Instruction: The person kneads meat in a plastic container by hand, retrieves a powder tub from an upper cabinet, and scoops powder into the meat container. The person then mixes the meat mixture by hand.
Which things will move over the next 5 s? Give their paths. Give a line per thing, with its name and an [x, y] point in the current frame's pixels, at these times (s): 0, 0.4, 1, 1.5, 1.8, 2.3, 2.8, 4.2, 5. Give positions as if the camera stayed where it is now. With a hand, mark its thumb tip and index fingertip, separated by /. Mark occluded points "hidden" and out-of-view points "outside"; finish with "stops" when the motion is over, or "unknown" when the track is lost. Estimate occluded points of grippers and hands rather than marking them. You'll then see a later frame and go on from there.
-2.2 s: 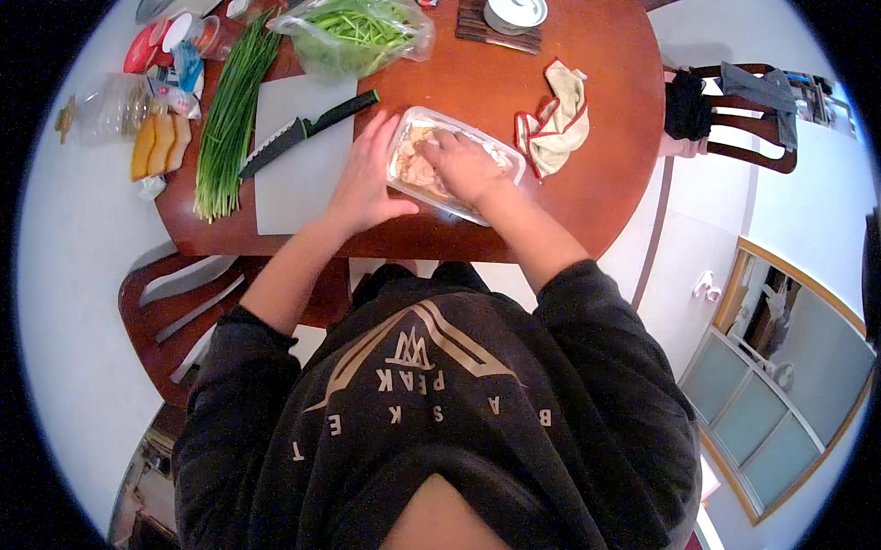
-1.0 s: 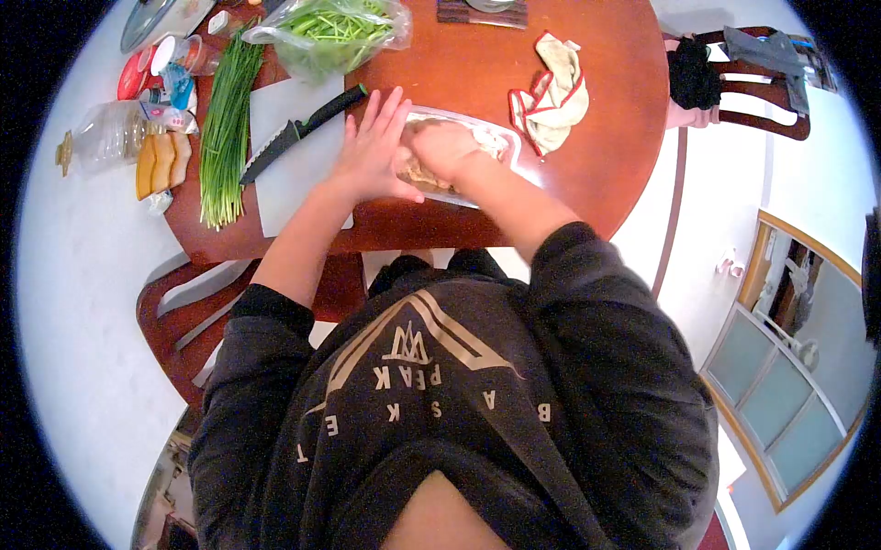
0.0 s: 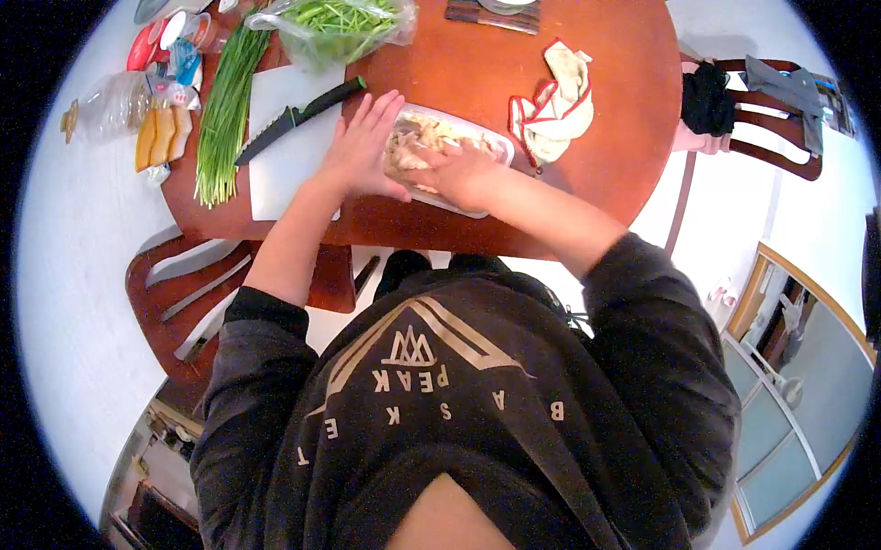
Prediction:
raw meat pieces: [435, 153] [443, 157] [441, 162] [437, 158] [436, 158] [429, 153] [433, 149] [447, 155] [454, 147]
left hand: [401, 195]/[399, 98] [413, 204]/[402, 106] [414, 203]/[399, 107] [415, 202]/[399, 104] [414, 203]/[396, 106] [409, 195]/[391, 99] [398, 191]/[381, 95] [404, 195]/[398, 101] [405, 195]/[392, 102]
right hand: [437, 186]/[415, 177] [414, 166]/[406, 148] [424, 155]/[418, 142] [446, 169]/[431, 143] [419, 163]/[415, 145] [438, 161]/[438, 137] [385, 162]/[386, 151] [406, 159]/[412, 150] [394, 156]/[400, 143]

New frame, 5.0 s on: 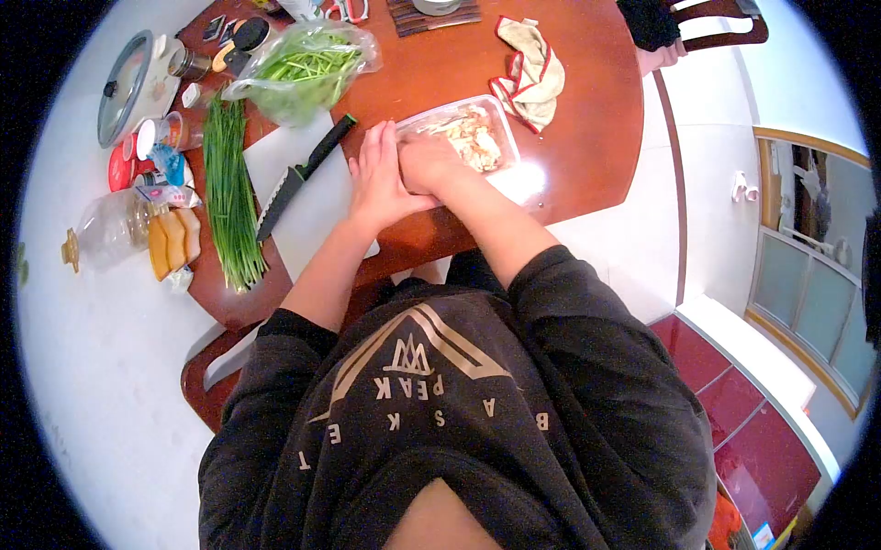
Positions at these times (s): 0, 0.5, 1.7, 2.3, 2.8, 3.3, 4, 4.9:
raw meat pieces: [458, 143] [434, 161] stops
right hand: [409, 171]/[409, 160] [437, 169]/[430, 158] [455, 154]/[447, 122] [424, 176]/[410, 145] [447, 174]/[434, 131] [415, 180]/[394, 143] [450, 143]/[458, 120] [431, 178]/[412, 163]

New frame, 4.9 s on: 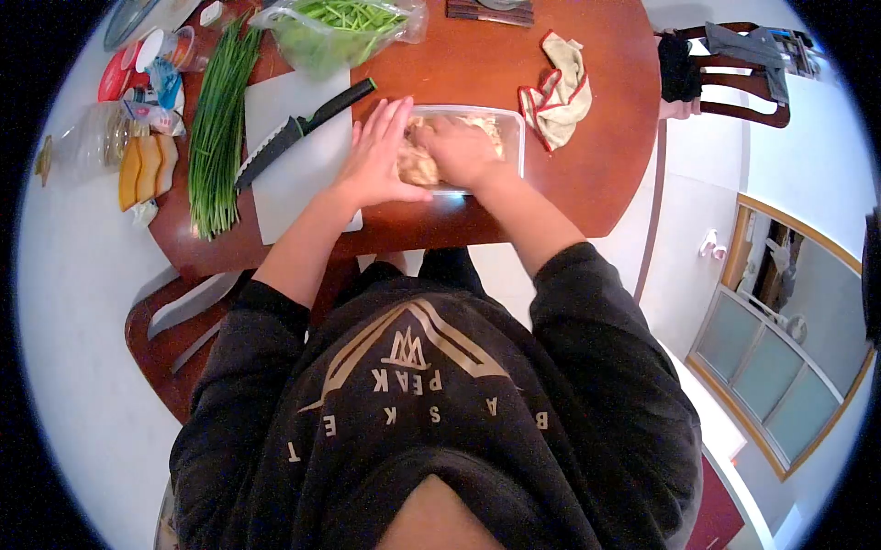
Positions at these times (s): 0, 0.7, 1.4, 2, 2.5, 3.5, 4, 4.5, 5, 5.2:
right hand: [437, 168]/[421, 146] [460, 155]/[439, 131] [449, 161]/[428, 143] [419, 179]/[407, 158] [434, 162]/[415, 141] [423, 177]/[414, 161] [442, 163]/[421, 126] [455, 166]/[447, 127] [437, 154]/[430, 127] [468, 139]/[468, 108]

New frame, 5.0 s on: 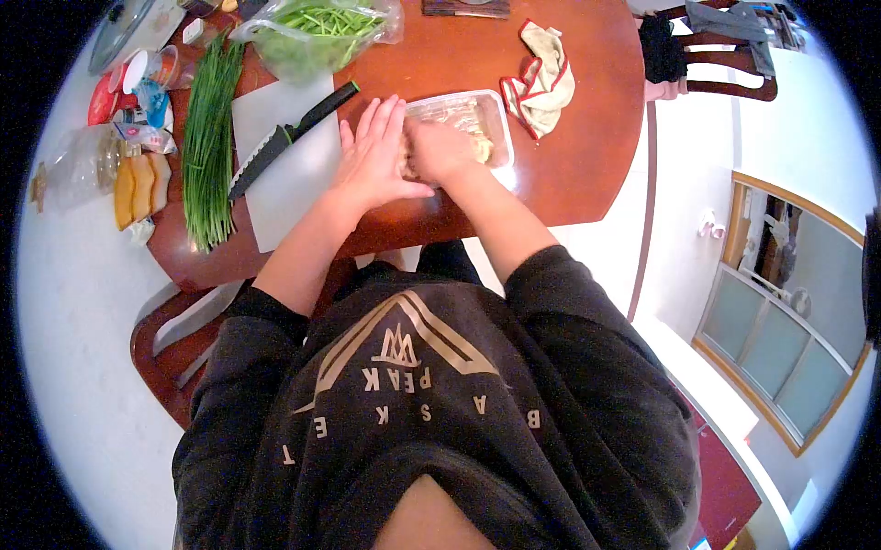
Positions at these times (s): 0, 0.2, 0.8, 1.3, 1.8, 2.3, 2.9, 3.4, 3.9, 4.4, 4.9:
clear rectangular plastic container: [454, 136] [452, 137] [449, 138] [443, 139] [439, 143] stops
raw meat pieces: [443, 143] [435, 144] [428, 149] [426, 149] [425, 149] [430, 149] [424, 156] [425, 147] [420, 152] stops
left hand: [422, 191]/[400, 101] [423, 191]/[400, 99] [419, 191]/[397, 103] [417, 193]/[389, 99] [414, 195]/[392, 104] [415, 195]/[375, 109] stops
right hand: [424, 150]/[415, 124] [453, 133]/[452, 103] [417, 151]/[410, 125] [435, 163]/[420, 132] [444, 159]/[427, 121] [411, 181]/[394, 144] [440, 152]/[416, 144] [426, 176]/[399, 173] [421, 156]/[396, 153] [418, 158]/[403, 153] [447, 149]/[408, 145]

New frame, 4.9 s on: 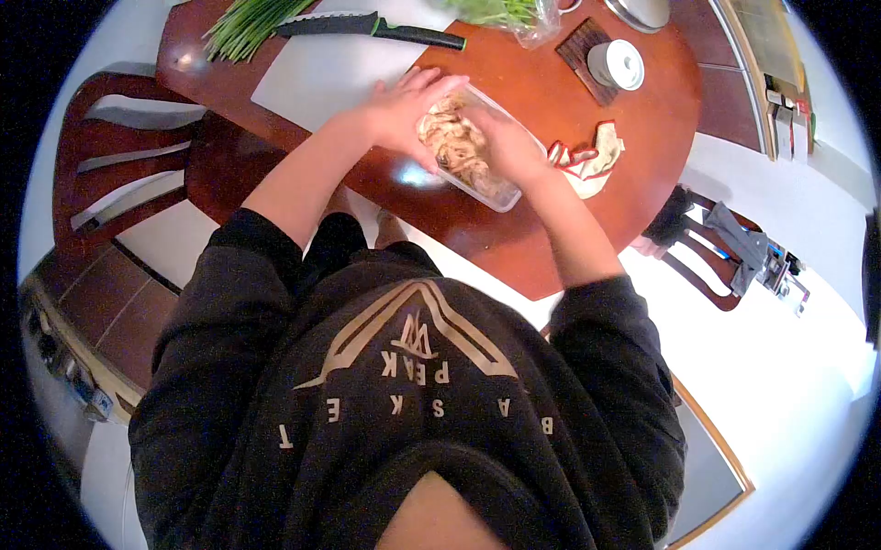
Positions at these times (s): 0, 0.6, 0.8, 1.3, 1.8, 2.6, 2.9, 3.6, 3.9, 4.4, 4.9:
right hand: [483, 154]/[458, 124] [445, 142]/[435, 116] [481, 158]/[471, 129] [442, 147]/[423, 127] [449, 145]/[442, 128] [457, 145]/[445, 124] [441, 138]/[433, 112] [449, 143]/[443, 121] [478, 165]/[473, 136] [439, 142]/[438, 119] [441, 151]/[437, 124]

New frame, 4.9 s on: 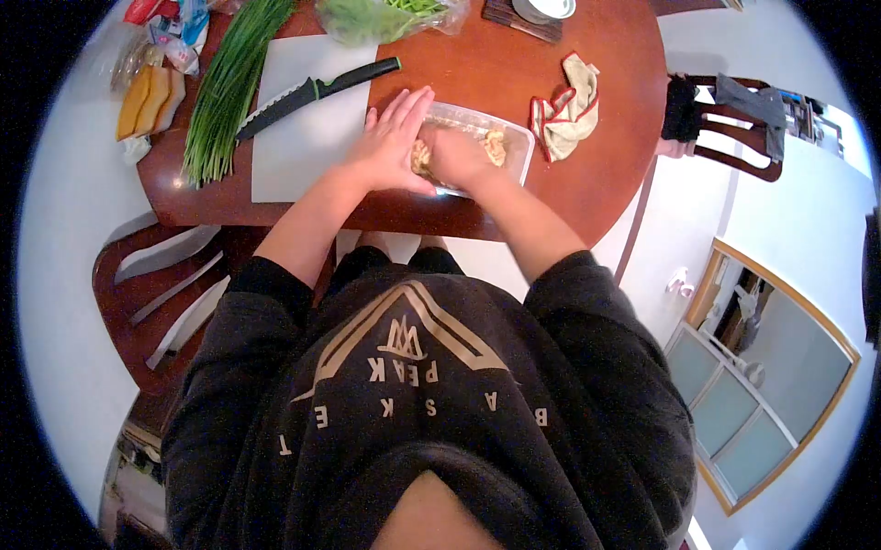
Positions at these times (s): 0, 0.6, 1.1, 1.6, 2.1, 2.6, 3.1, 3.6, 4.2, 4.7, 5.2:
right hand: [431, 164]/[417, 142] [450, 162]/[440, 133] [423, 174]/[419, 154] [455, 156]/[458, 118] [477, 176]/[464, 142] [422, 157]/[409, 136] [448, 166]/[432, 150] [461, 160]/[446, 135] [437, 156]/[423, 132] [443, 146]/[422, 125] [486, 170]/[456, 144]

